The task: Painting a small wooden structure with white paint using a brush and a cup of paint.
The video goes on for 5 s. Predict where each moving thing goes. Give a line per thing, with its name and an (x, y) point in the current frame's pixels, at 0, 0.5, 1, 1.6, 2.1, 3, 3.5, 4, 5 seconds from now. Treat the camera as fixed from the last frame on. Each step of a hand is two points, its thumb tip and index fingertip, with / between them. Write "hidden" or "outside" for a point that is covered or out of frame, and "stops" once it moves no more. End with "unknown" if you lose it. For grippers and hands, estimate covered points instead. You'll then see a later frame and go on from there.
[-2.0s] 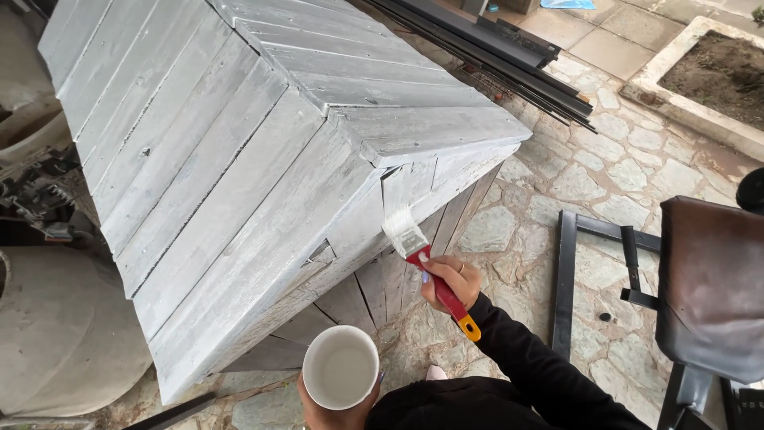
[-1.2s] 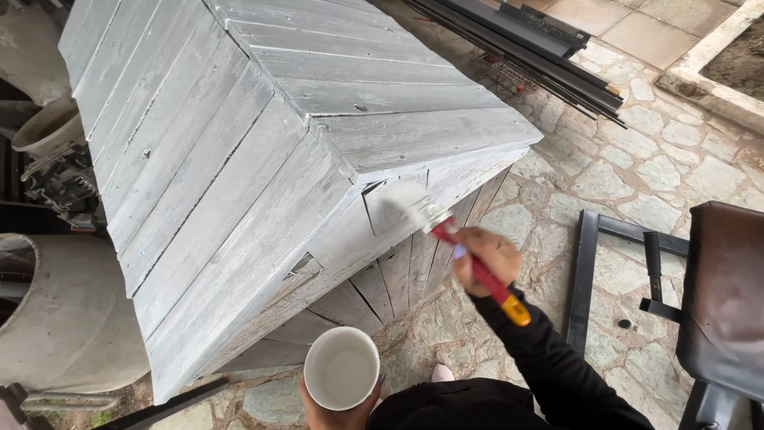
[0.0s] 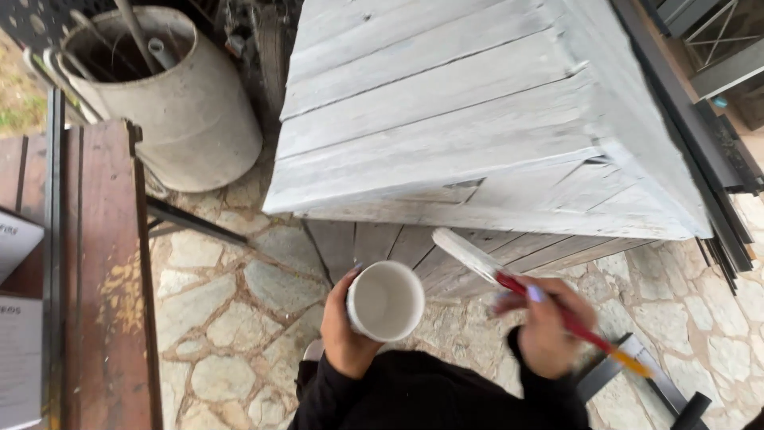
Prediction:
paintbrush with red and yellow handle: (535, 299) (395, 343) (340, 348) (459, 362) (480, 290) (388, 279) (431, 269) (495, 268) (560, 274)
white paint cup: (384, 302) (331, 287) (323, 295) (372, 284) (381, 269) (289, 259) (270, 260) (264, 259) (249, 269)
left hand: (399, 324)/(349, 277) (333, 293)/(311, 249) (323, 297)/(303, 254) (381, 320)/(347, 260) (390, 302)/(349, 248) (304, 298)/(271, 234) (290, 298)/(251, 236) (289, 296)/(248, 232) (282, 299)/(234, 245)
right hand: (534, 294)/(522, 286) (371, 334)/(370, 323) (322, 341)/(325, 326) (453, 351)/(451, 354) (499, 289)/(485, 293) (390, 277)/(393, 263) (428, 265)/(433, 250) (494, 260)/(490, 247) (560, 280)/(546, 259)

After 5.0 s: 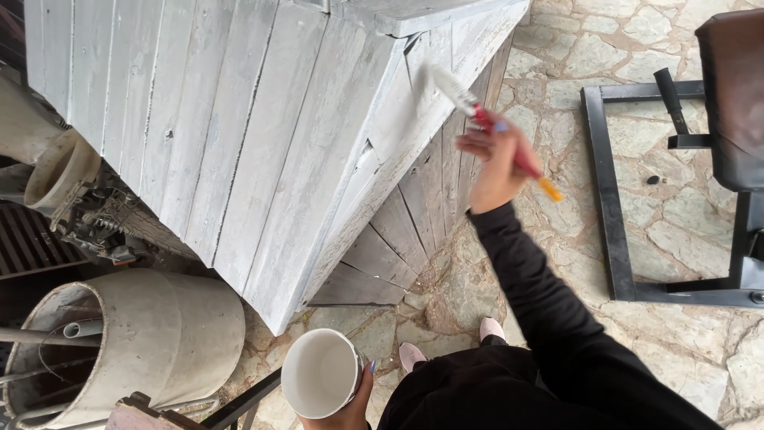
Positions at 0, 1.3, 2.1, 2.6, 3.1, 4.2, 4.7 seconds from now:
paintbrush with red and yellow handle: (491, 124) (499, 89) (501, 94) (413, 227) (468, 176) (423, 248) (394, 267)
white paint cup: (322, 374) hidden hidden (332, 370) (316, 387) (335, 394) (380, 411)
right hand: (495, 127)/(472, 127) (507, 71)/(488, 76) (511, 80)/(483, 82) (415, 227)/(407, 213) (484, 174)/(484, 184) (419, 246)/(409, 238) (384, 281)/(395, 282)

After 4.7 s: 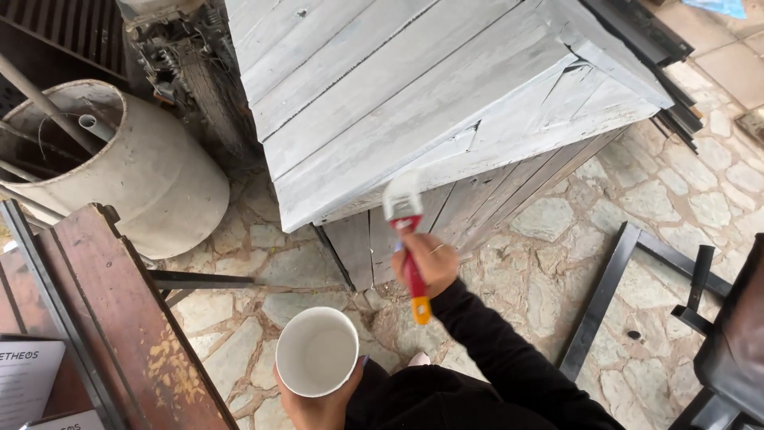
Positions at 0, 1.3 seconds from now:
paintbrush with red and yellow handle: (409, 245) (460, 306)
white paint cup: (318, 352) (310, 314)
left hand: (359, 361)/(285, 352) (332, 340)/(277, 291)
right hand: (394, 250)/(401, 257) (461, 300)/(463, 298)

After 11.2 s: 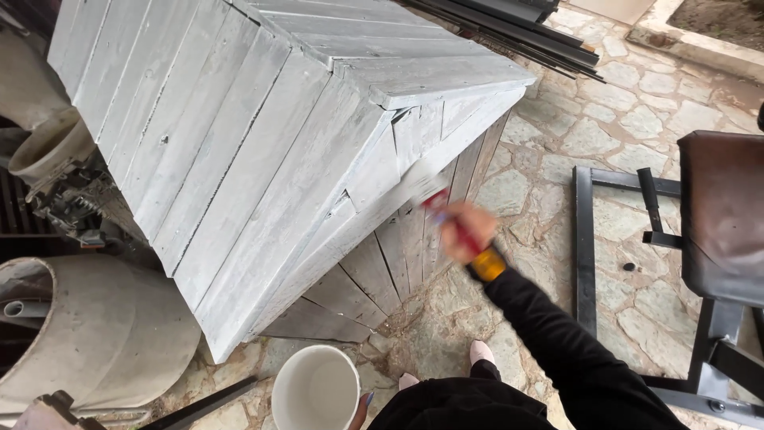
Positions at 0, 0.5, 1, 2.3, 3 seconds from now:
paintbrush with red and yellow handle: (451, 219) (441, 232) (566, 266) (557, 422) outside
white paint cup: hidden hidden (326, 369) (466, 391) (526, 423)
right hand: (437, 221)/(438, 223) (436, 230)/(429, 229) (565, 255)/(571, 265) (527, 418)/(534, 411) outside/(564, 429)

